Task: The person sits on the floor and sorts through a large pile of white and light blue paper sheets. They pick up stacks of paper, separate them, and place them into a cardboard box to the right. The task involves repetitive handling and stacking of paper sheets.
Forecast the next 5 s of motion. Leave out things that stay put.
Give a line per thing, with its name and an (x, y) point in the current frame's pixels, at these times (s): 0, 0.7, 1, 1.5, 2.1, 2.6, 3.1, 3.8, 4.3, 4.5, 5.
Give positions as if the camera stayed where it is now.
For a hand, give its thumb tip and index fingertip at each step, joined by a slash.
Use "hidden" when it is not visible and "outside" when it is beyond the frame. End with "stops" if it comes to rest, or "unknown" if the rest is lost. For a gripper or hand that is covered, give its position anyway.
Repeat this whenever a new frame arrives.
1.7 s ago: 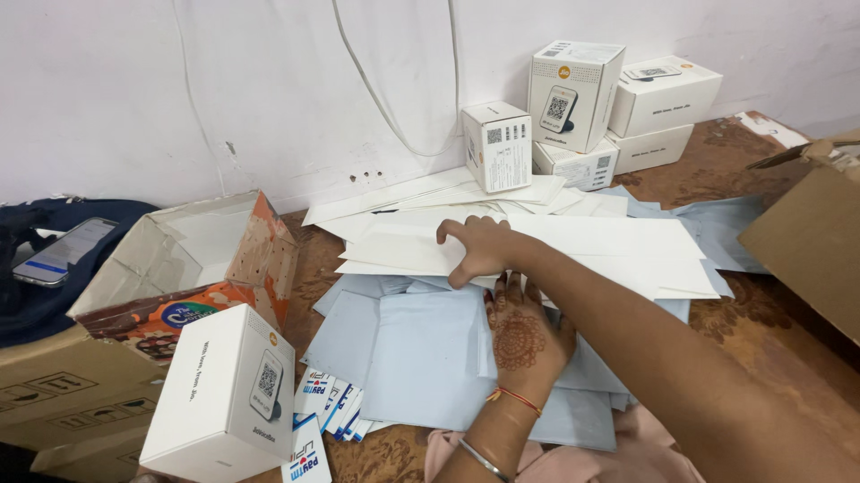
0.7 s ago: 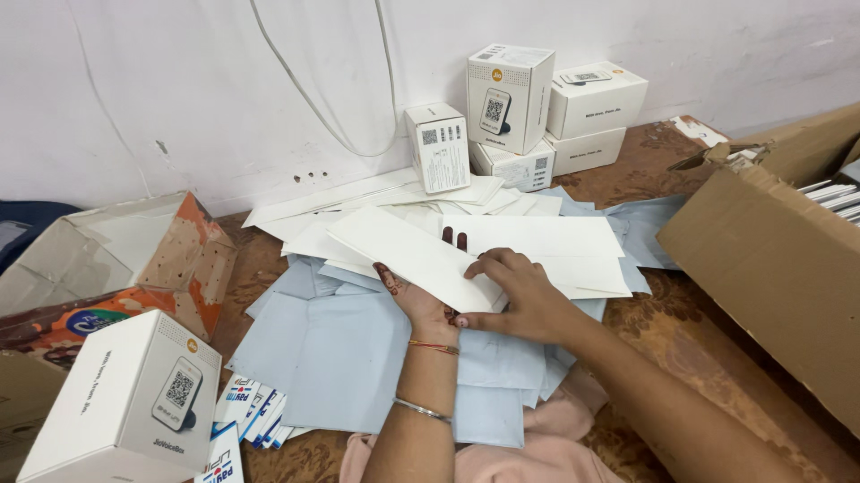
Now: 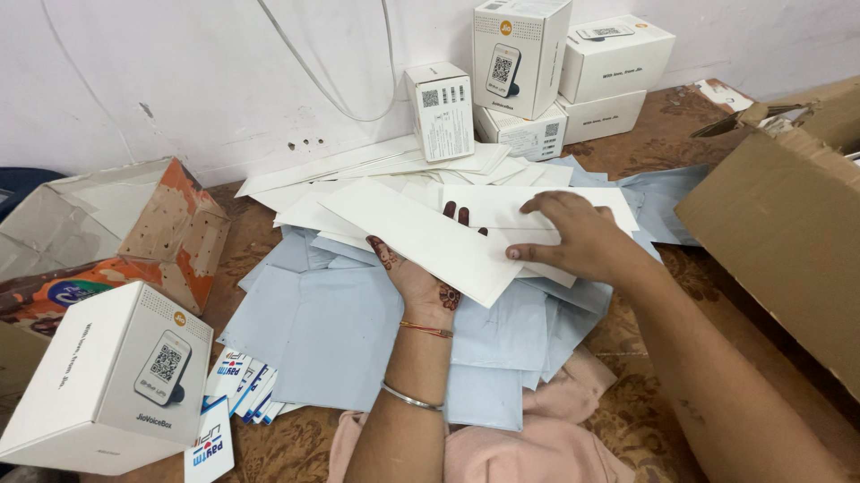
stack of white paper sheets: (419, 239) (431, 244) (431, 240) (428, 244) (414, 236) (413, 235) (409, 236) (393, 242) (426, 240) (450, 244) (438, 240)
long white paper sheet: (537, 212) (536, 224) (528, 223) (552, 233) (414, 230) hidden hidden hidden hidden hidden hidden
long white paper sheet: hidden hidden hidden hidden (579, 258) (579, 258) (554, 261) (626, 207) (545, 183) (448, 240) hidden
left hand: (368, 237)/(420, 200) (375, 232)/(432, 201) (374, 235)/(431, 203) (375, 240)/(423, 204) (380, 233)/(414, 200) (372, 239)/(407, 198) (346, 236)/(393, 182) (334, 248)/(381, 195) (364, 234)/(415, 204) (388, 226)/(438, 197) (386, 231)/(437, 201)
right hand: (511, 260)/(529, 217) (563, 272)/(579, 212) (563, 275)/(575, 228) (597, 283)/(597, 227) (468, 292)/(481, 254) (466, 287)/(467, 260) (510, 231)/(521, 226) (626, 218)/(622, 201) (627, 183)/(625, 189) (541, 229)/(544, 204) (469, 308)/(479, 258)

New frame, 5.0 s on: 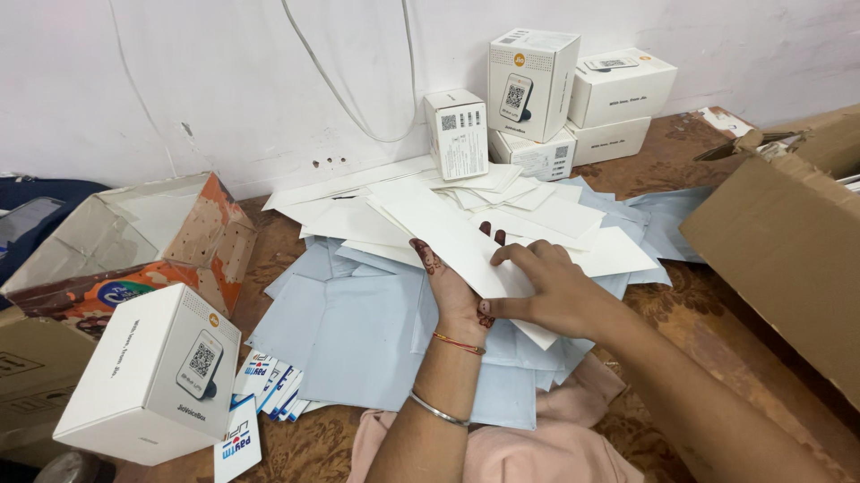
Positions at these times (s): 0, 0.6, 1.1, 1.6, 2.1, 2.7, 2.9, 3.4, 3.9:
stack of white paper sheets: (457, 248) (441, 218) (445, 252) (450, 242) (492, 232) outside outside outside outside
left hand: (408, 239)/(455, 212) (428, 223)/(469, 200) (323, 242)/(334, 235) (334, 243)/(338, 228) (401, 224)/(385, 212) (770, 255)/(701, 208) outside outside outside
right hand: (486, 310)/(495, 266) (501, 299)/(499, 222) (508, 281)/(492, 220) (536, 214)/(544, 207) (580, 201)/(580, 187) outside outside outside outside

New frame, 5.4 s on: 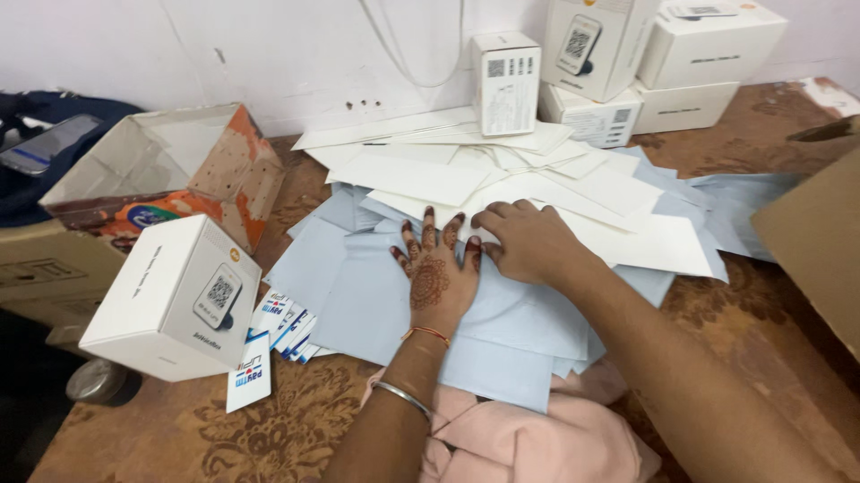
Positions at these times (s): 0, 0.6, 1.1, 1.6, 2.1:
long white paper sheet: (423, 215) (423, 215) (423, 215) (432, 209) (379, 230)
left hand: (479, 240)/(460, 214) (467, 236)/(450, 220) (464, 235)/(454, 219) (433, 235)/(427, 203) (368, 213)/(295, 208)
right hand: (491, 251)/(481, 225) (477, 246)/(475, 223) (477, 250)/(481, 226) (488, 233)/(485, 223) (444, 261)/(430, 246)

